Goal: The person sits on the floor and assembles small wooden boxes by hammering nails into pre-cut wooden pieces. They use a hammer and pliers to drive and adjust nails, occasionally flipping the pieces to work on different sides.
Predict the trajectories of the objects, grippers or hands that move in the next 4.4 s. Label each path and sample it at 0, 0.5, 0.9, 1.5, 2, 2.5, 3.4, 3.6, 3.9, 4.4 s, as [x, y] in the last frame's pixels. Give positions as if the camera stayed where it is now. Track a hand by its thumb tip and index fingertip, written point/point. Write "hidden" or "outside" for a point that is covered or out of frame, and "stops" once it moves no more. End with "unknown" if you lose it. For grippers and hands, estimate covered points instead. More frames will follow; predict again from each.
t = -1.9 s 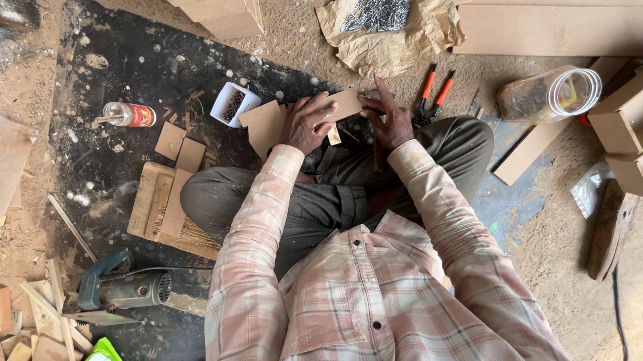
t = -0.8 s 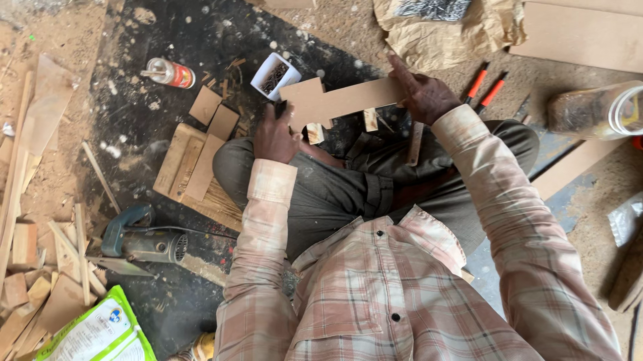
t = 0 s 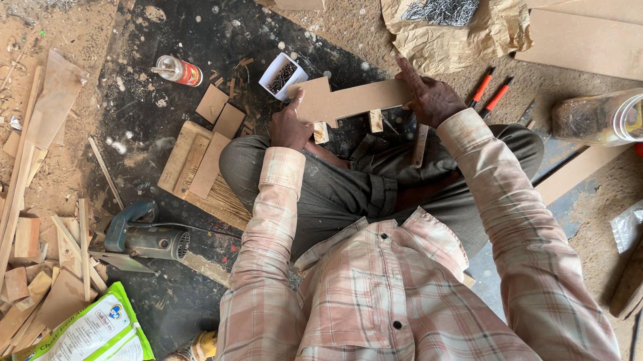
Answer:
left hand: [313, 126]/[301, 88] [311, 127]/[300, 98] [312, 125]/[299, 93] [355, 114]/[376, 96] [352, 120]/[371, 102] [351, 123]/[370, 105] [351, 123]/[373, 106] [351, 122]/[373, 105] [352, 122]/[373, 104] [367, 118]/[367, 86]
right hand: [409, 108]/[404, 57] [408, 109]/[404, 59] [407, 109]/[403, 59] [399, 111]/[398, 64] [398, 117]/[432, 88] [397, 111]/[423, 85] [407, 122]/[429, 98] [402, 114]/[430, 93] [403, 109]/[434, 83] [405, 106]/[436, 82]

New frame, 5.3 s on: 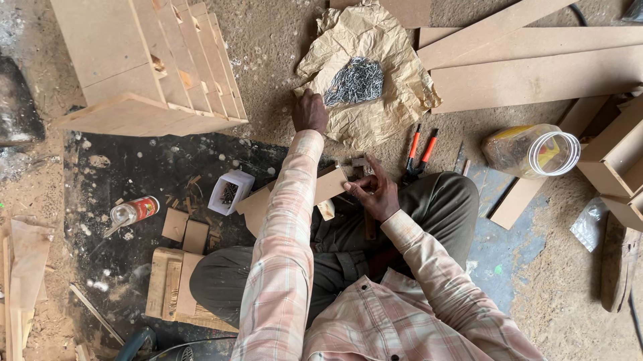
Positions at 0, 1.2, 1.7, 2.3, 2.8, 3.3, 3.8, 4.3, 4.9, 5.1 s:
notched wooden panel: [296, 195] [289, 186] stops
left hand: [322, 102]/[319, 99] [327, 177]/[321, 167] [324, 175]/[318, 168] [326, 177]/[320, 171] [326, 177]/[320, 171] [328, 178]/[321, 171] [328, 179]/[320, 171] [328, 180]/[322, 172] stops
right hand: [347, 187]/[371, 155] [345, 169]/[368, 136] [343, 166]/[365, 134] [345, 168]/[367, 136] [345, 169]/[367, 137] [345, 169]/[367, 137] [345, 170]/[367, 137] [345, 170]/[367, 137] [362, 163]/[385, 136] [363, 179]/[388, 146]

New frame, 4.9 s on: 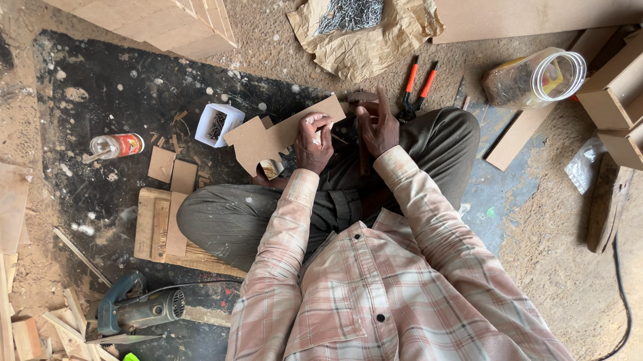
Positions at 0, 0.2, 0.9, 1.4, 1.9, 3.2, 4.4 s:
hammer: [363, 128] [365, 123] [386, 123] [383, 123] [373, 131] [367, 131] [376, 107]
left hand: [327, 126]/[319, 117] [327, 126]/[320, 118] [332, 124]/[325, 117] [333, 124]/[328, 116] [335, 124]/[331, 117] [340, 123]/[334, 115] [334, 124]/[332, 114]
right hand: [357, 108]/[382, 79] [358, 129]/[384, 92] [386, 140]/[395, 124] [384, 142]/[394, 125] [376, 150]/[386, 118] [378, 148]/[382, 116] [371, 126]/[391, 95]

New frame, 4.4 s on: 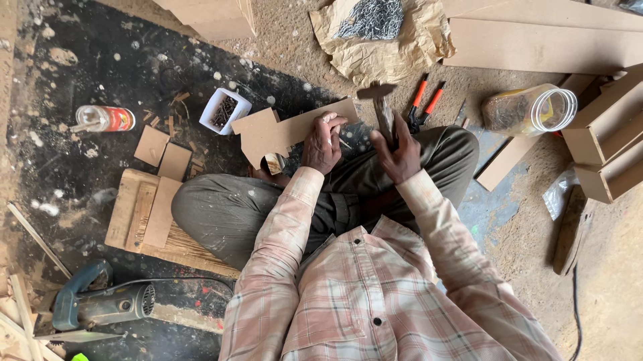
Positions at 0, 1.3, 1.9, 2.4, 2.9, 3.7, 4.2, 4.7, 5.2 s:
hammer: [384, 116] [382, 114] [380, 132] [379, 132] [371, 135] [371, 134] [377, 131] [368, 133] [372, 96]
left hand: [335, 129]/[336, 118] [330, 129]/[345, 107] [328, 129]/[347, 105] [329, 131]/[348, 104] [342, 126]/[347, 102] [348, 127]/[346, 104] [349, 125]/[346, 103] [349, 126]/[345, 103] [339, 119]/[329, 76]
right hand: [373, 135]/[395, 108] [380, 127]/[397, 98] [383, 149]/[392, 119] [380, 148]/[390, 118] [378, 151]/[380, 121] [377, 153]/[382, 124] [380, 148]/[388, 118] [377, 150]/[378, 123] [356, 115]/[377, 90]

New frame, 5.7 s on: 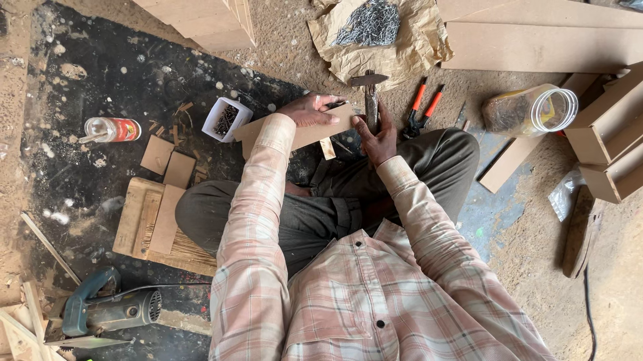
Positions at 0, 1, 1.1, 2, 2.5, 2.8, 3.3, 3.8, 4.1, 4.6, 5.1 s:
notched wooden panel: [299, 133] [298, 131] [297, 129] [285, 124] [284, 113] [290, 128] [296, 194] [308, 211] stops
hammer: [371, 103] [368, 103] [368, 103] [352, 109] [354, 109] [361, 107] [383, 132] [358, 181] [362, 199] [366, 185] [346, 171]
left hand: [344, 125]/[351, 96] [342, 119]/[338, 97] [336, 124]/[323, 92] [319, 138]/[324, 95] [320, 122]/[319, 86] [309, 121]/[302, 130] [300, 165]/[318, 164] [311, 183]/[326, 194] [309, 188]/[322, 198] [308, 184]/[321, 194] [311, 186]/[324, 184]
right hand: [355, 119]/[373, 97] [353, 117]/[371, 95] [352, 117]/[370, 96] [338, 127]/[358, 98] [336, 127]/[360, 96] [342, 122]/[365, 94] [382, 150]/[395, 122] [362, 198]/[371, 165] [371, 210]/[377, 187] [375, 201]/[381, 174] [358, 194]/[360, 164]

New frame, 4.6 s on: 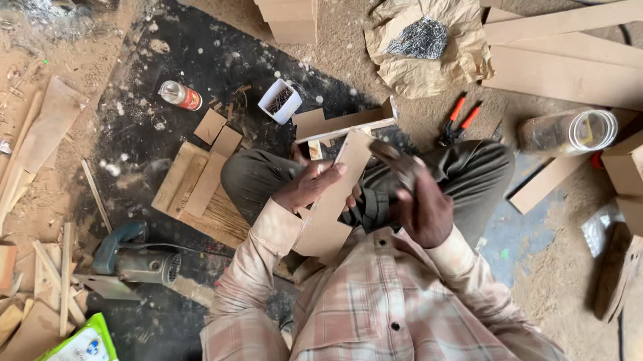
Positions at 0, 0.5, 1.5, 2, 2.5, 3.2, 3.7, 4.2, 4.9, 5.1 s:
notched wooden panel: [336, 195] [338, 198] [333, 192] [351, 174] [321, 174] [310, 172] [302, 173] [316, 176] stops
hammer: [402, 168] [382, 164] [404, 174] [429, 150] [433, 133] [447, 134] stops
orange-handled pliers: [459, 120] [459, 120] [459, 120] [459, 120] [459, 120] [459, 120] [463, 112] [518, 122] [442, 162] [440, 165]
left hand: [343, 170]/[351, 185] [345, 172]/[356, 175] [341, 171]/[352, 175] [362, 183]/[363, 148] [363, 187]/[362, 139] [349, 187]/[347, 141] [342, 184]/[338, 139] [356, 187]/[358, 141] [364, 190]/[369, 144] [365, 190]/[367, 146]
right hand: [407, 189]/[417, 161] [388, 188]/[394, 158] [399, 185]/[415, 157] [410, 172]/[436, 132] [416, 154]/[438, 124] [426, 121]/[472, 97] [432, 122]/[479, 106] [526, 117]/[511, 113] [458, 172]/[426, 154] [444, 178]/[427, 158]

